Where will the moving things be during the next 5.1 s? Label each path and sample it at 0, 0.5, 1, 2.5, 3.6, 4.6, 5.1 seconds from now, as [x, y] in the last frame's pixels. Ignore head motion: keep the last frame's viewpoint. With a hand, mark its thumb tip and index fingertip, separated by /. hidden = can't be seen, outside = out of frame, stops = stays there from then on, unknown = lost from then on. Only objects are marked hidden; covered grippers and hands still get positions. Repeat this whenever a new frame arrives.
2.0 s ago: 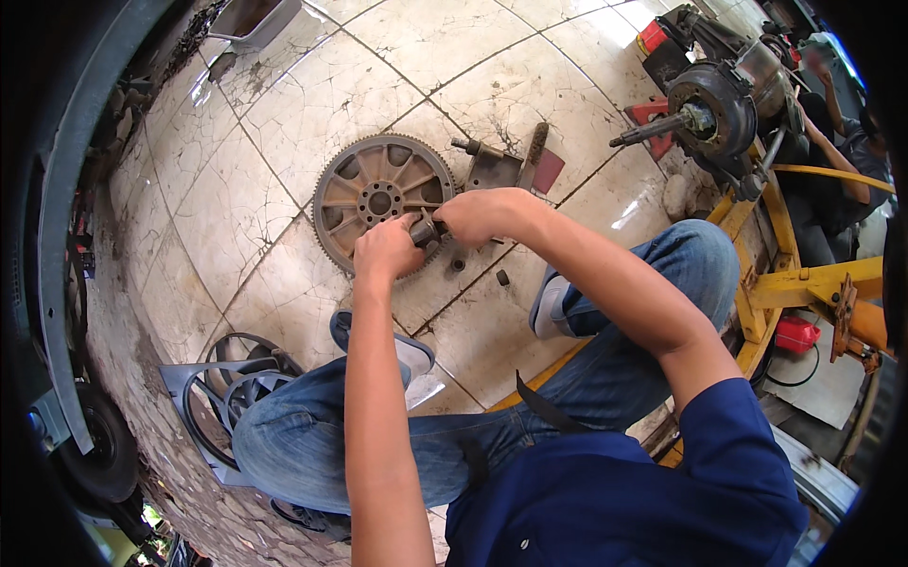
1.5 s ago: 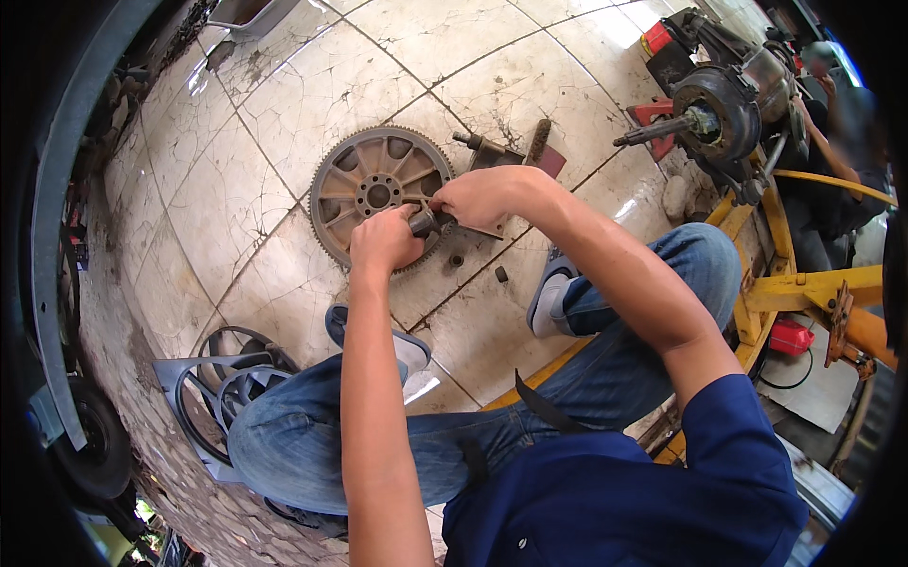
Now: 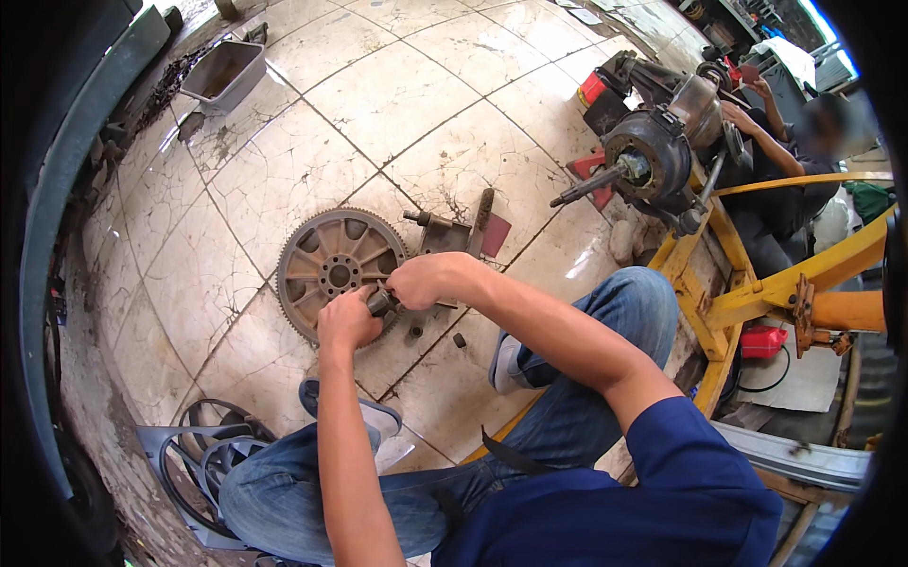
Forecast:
right hand: [409, 300]/[406, 302] [412, 297]/[400, 282] [412, 296]/[396, 268] [422, 295]/[399, 272] [414, 299]/[406, 297] [415, 305]/[397, 276] [415, 300]/[397, 280]

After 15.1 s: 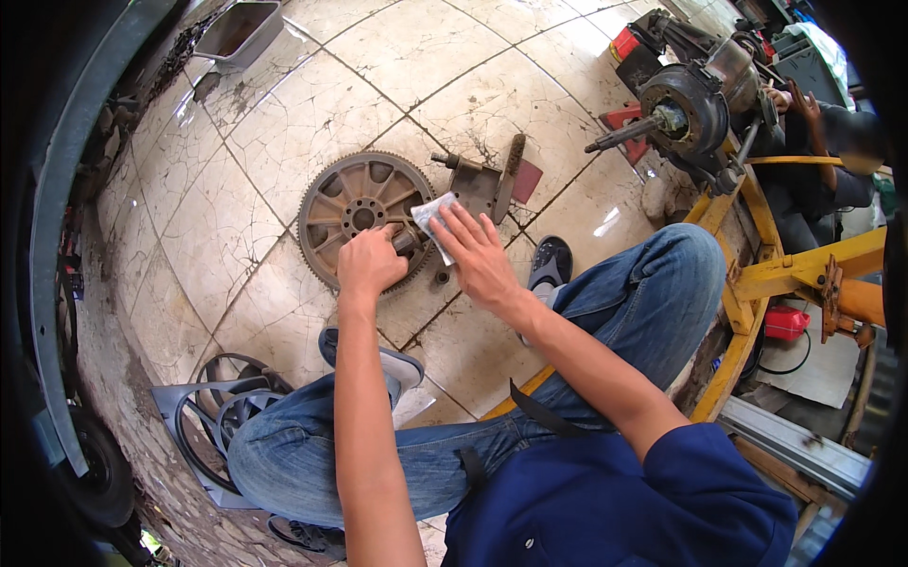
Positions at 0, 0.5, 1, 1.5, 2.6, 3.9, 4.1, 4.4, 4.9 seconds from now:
small whitish sandpaper piece: [434, 221] [460, 203] [440, 216] [420, 230] [418, 219] [419, 224] [419, 228] [427, 234] hidden
right hand: [458, 251]/[439, 213] [473, 224]/[448, 193] [473, 215]/[445, 187] [444, 253]/[424, 224] [439, 254]/[421, 218] [435, 245]/[421, 214] [438, 246]/[424, 218] [454, 253]/[429, 231] [459, 253]/[427, 233]

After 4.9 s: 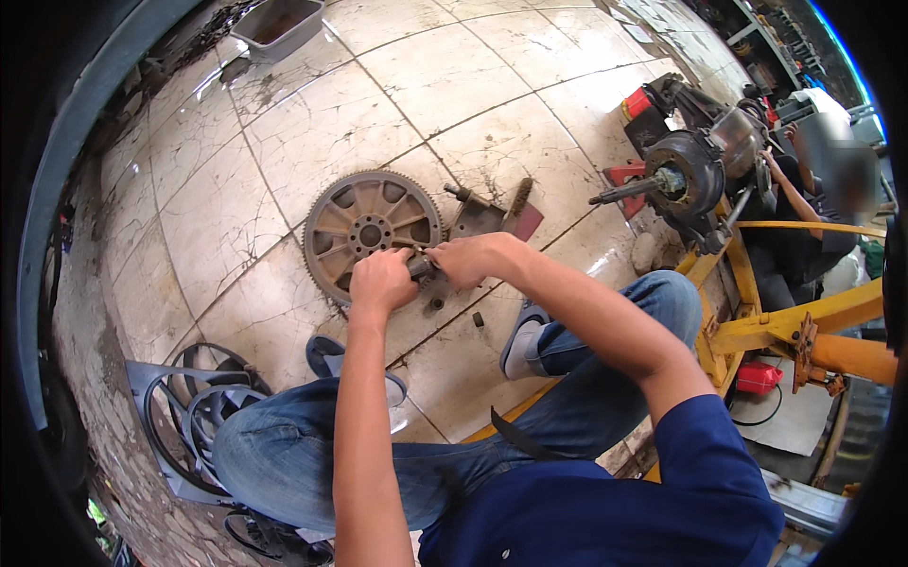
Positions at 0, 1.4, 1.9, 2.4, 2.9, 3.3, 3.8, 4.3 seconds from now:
right hand: [462, 280]/[433, 257] [450, 280]/[435, 243] [450, 276]/[434, 236] [448, 271]/[430, 233] [450, 267]/[430, 235] [449, 272]/[436, 246] [448, 273]/[435, 242] [465, 272]/[437, 253]

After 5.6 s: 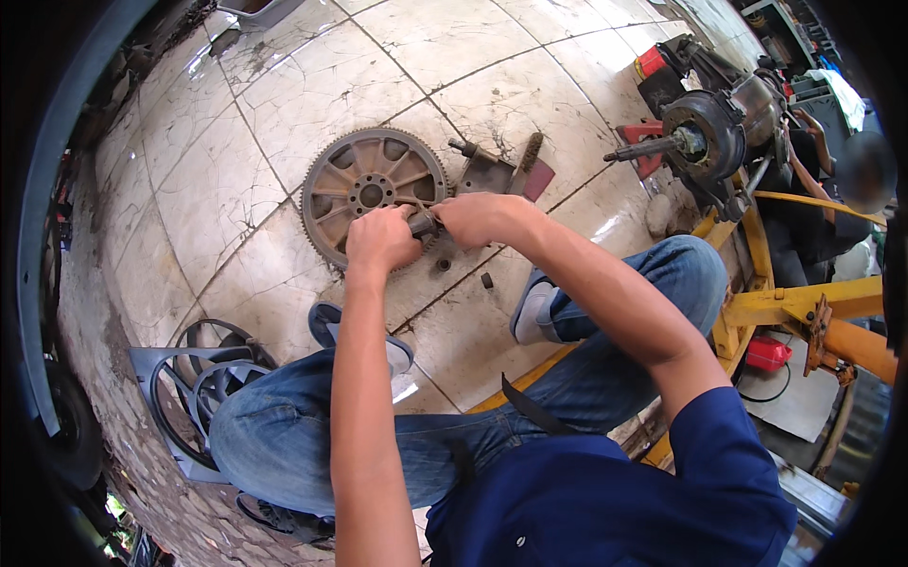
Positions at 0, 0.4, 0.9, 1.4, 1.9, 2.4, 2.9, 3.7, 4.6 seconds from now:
right hand: [466, 237]/[440, 223] [473, 225]/[451, 229] [472, 225]/[451, 226] [458, 222]/[441, 217] [435, 218]/[445, 220] [427, 214]/[440, 221] [429, 207]/[451, 223] [421, 213]/[446, 228] [436, 221]/[441, 205]

